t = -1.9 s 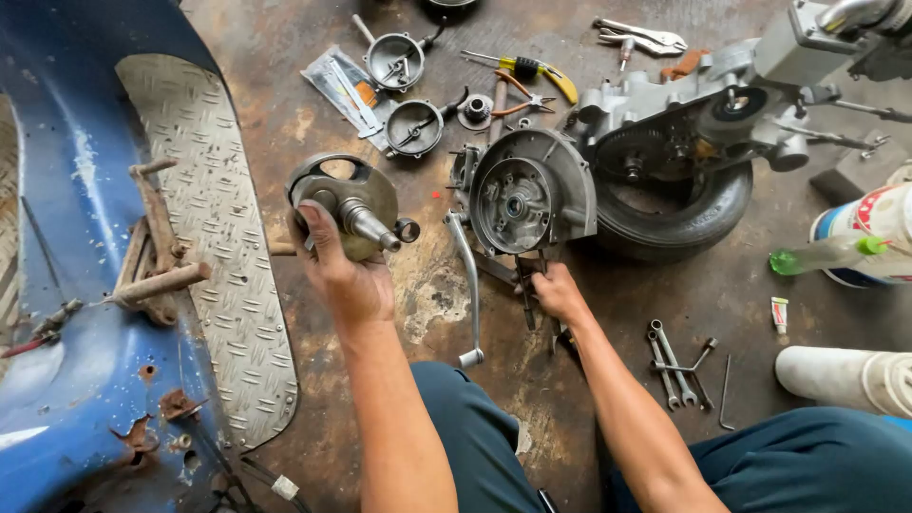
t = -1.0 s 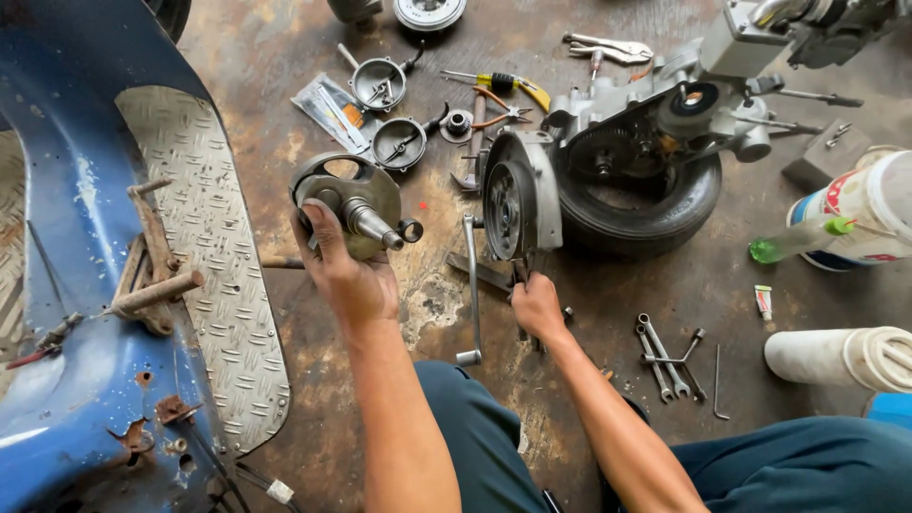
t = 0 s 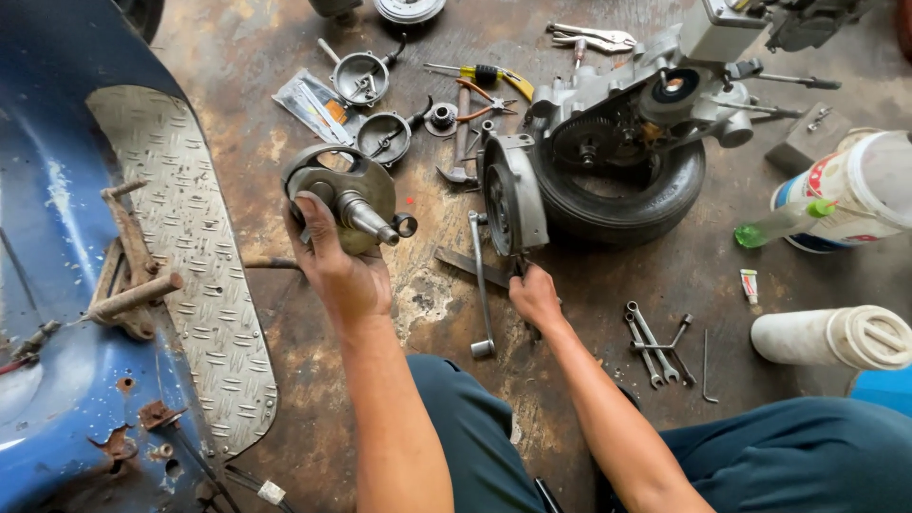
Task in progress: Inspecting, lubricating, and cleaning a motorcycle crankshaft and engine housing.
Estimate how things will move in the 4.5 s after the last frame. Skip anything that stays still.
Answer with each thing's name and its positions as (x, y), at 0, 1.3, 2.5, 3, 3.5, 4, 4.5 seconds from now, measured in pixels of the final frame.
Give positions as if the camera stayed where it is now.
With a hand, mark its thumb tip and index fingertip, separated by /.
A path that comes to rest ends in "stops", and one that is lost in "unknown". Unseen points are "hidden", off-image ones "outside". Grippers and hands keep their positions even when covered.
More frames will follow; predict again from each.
steel crankshaft with connecting rod: (343, 200) (341, 204) (279, 199) (295, 199) (377, 225) (479, 259) (483, 271)
grey crankcase half with kick-start lever: (513, 197) (526, 205) (588, 193) stops
dark round oil seal: hidden hidden (367, 198) (413, 178) (500, 158) (640, 151) (594, 195)
left hand: (301, 208)/(306, 178) (296, 208)/(307, 180) (263, 204)/(257, 193) (263, 201)/(261, 190) (351, 231)/(351, 203) (446, 267)/(455, 249) (455, 281)/(485, 253)
right hand: (516, 276)/(521, 268) (504, 269)/(553, 246) (363, 214)/(372, 188) (442, 166)/(393, 166) (552, 155)/(467, 119) (689, 186)/(638, 95) (618, 236)/(604, 144)

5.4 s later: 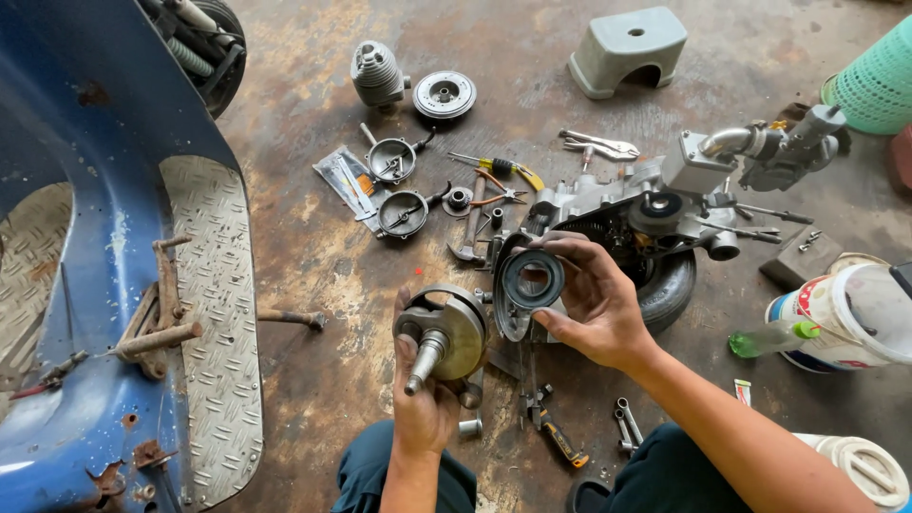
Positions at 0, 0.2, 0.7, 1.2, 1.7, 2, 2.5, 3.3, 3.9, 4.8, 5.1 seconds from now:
steel crankshaft with connecting rod: (440, 333) (448, 333) (434, 342) (431, 348) (438, 341) (447, 344) (451, 346) (451, 350) (452, 352) (461, 348) (464, 349)
dark round oil seal: (532, 279) (532, 283) (528, 303) (508, 324) (501, 334) (482, 349) (477, 349) (463, 353) (462, 354) (487, 345) (492, 346)
left hand: (393, 338)/(406, 295) (386, 371)/(445, 310) (386, 349)/(450, 332) (394, 346)/(453, 330) (401, 335)/(452, 314) (413, 337)/(452, 314) (425, 340)/(465, 317) (427, 344)/(466, 317) (427, 344)/(465, 316) (417, 336)/(447, 302) (418, 339)/(445, 303)
right hand: (542, 317)/(549, 246) (541, 319)/(543, 248) (532, 344)/(522, 272) (521, 358)/(503, 289) (510, 370)/(503, 291) (492, 388)/(486, 306) (486, 389)/(474, 308) (474, 394)/(460, 322) (476, 391)/(461, 321) (504, 370)/(479, 307) (511, 366)/(480, 307)

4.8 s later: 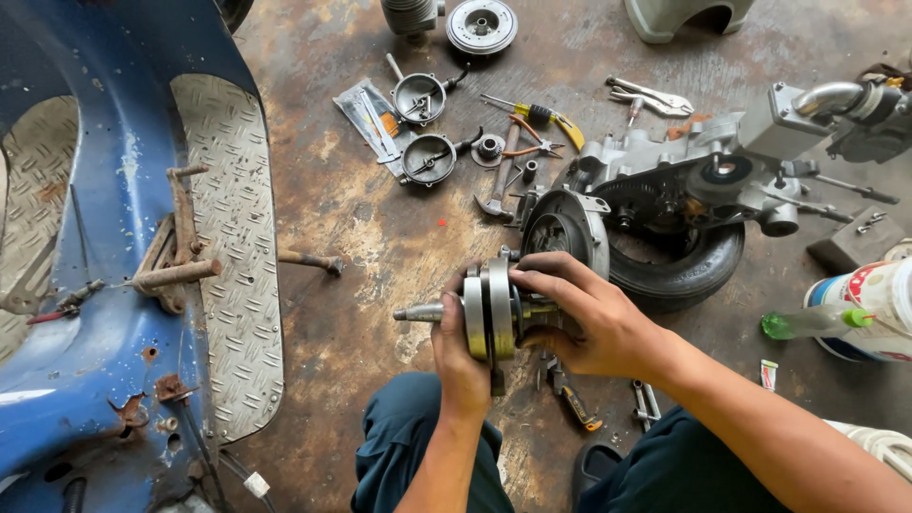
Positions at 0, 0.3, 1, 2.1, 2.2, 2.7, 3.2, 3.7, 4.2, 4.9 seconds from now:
steel crankshaft with connecting rod: (489, 312) (491, 312) (490, 314) (472, 323) (470, 324) (466, 325) (466, 325) (466, 323) (466, 322) (463, 316)
dark round oil seal: (519, 311) (523, 311) (521, 312) (495, 330) (497, 331) (495, 329) (497, 328) (504, 326) (504, 323) (500, 316)
left hand: (443, 297)/(475, 263) (445, 300)/(472, 264) (444, 300)/(473, 263) (420, 339)/(491, 276) (427, 318)/(491, 280) (422, 335)/(481, 282) (419, 322)/(484, 279) (428, 323)/(483, 273) (422, 321)/(477, 269) (421, 318)/(478, 304)
right hand: (534, 338)/(514, 270) (540, 333)/(514, 270) (533, 339)/(513, 271) (506, 373)/(506, 286) (504, 372)/(508, 289) (494, 371)/(511, 286) (495, 371)/(511, 296) (505, 370)/(517, 293) (511, 367)/(514, 283) (518, 370)/(499, 285)

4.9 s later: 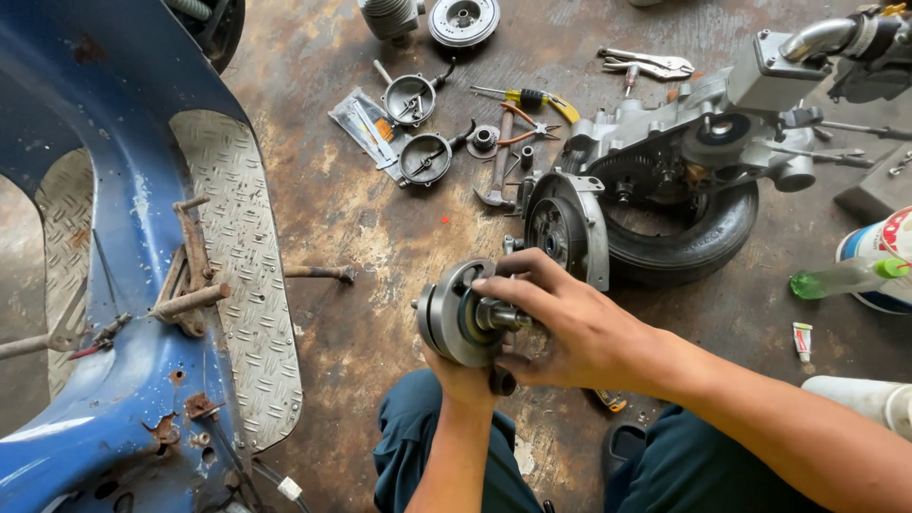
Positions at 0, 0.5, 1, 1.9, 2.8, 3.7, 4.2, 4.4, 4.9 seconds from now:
dark round oil seal: (483, 313) (488, 317) (492, 316) (494, 313) (503, 312) (495, 316) (484, 322) (482, 321) (470, 320)
left hand: (420, 319)/(474, 301) (420, 318)/(459, 291) (423, 316)/(461, 297) (424, 308)/(457, 264) (433, 309)/(455, 264) (423, 311)/(451, 266) (411, 320)/(446, 268) (410, 320)/(447, 271) (418, 316)/(458, 285)
right hand: (509, 366)/(476, 283) (510, 358)/(487, 279) (509, 362)/(494, 275) (506, 359)/(491, 278) (518, 364)/(493, 287) (513, 361)/(488, 285) (505, 365)/(481, 289) (503, 361)/(478, 289) (492, 368)/(469, 288)

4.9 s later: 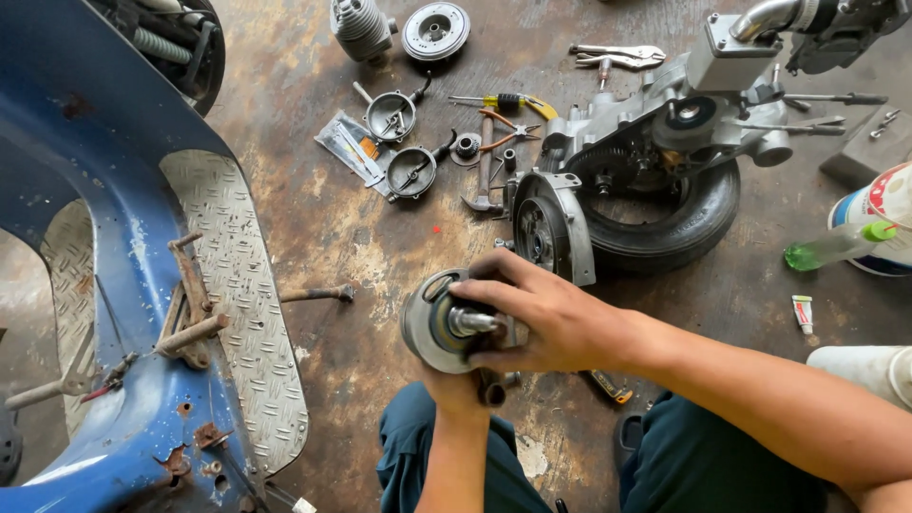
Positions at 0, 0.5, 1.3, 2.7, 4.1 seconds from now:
steel crankshaft with connecting rod: (445, 321) (444, 311) (462, 307) stops
dark round oil seal: (456, 321) (445, 311) (485, 305) stops
left hand: (412, 323)/(449, 288) (424, 299)/(471, 273) (431, 304)/(462, 283) (420, 305)/(456, 280) (421, 307)/(463, 296)
right hand: (483, 366)/(450, 290) (514, 311)/(480, 247) (510, 341)/(473, 275) (500, 341)/(473, 271) (502, 343)/(479, 271)

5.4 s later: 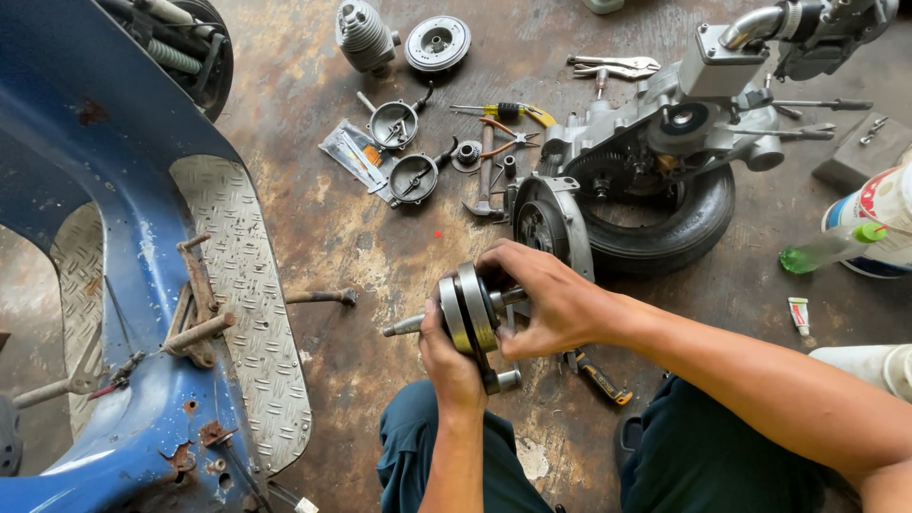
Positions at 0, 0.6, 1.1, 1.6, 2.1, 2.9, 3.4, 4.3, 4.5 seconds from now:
right hand: (504, 337)/(482, 269) (506, 335)/(483, 267) (505, 336)/(480, 268) (501, 339)/(472, 271) (495, 319)/(470, 272) (491, 321)/(468, 279) stops

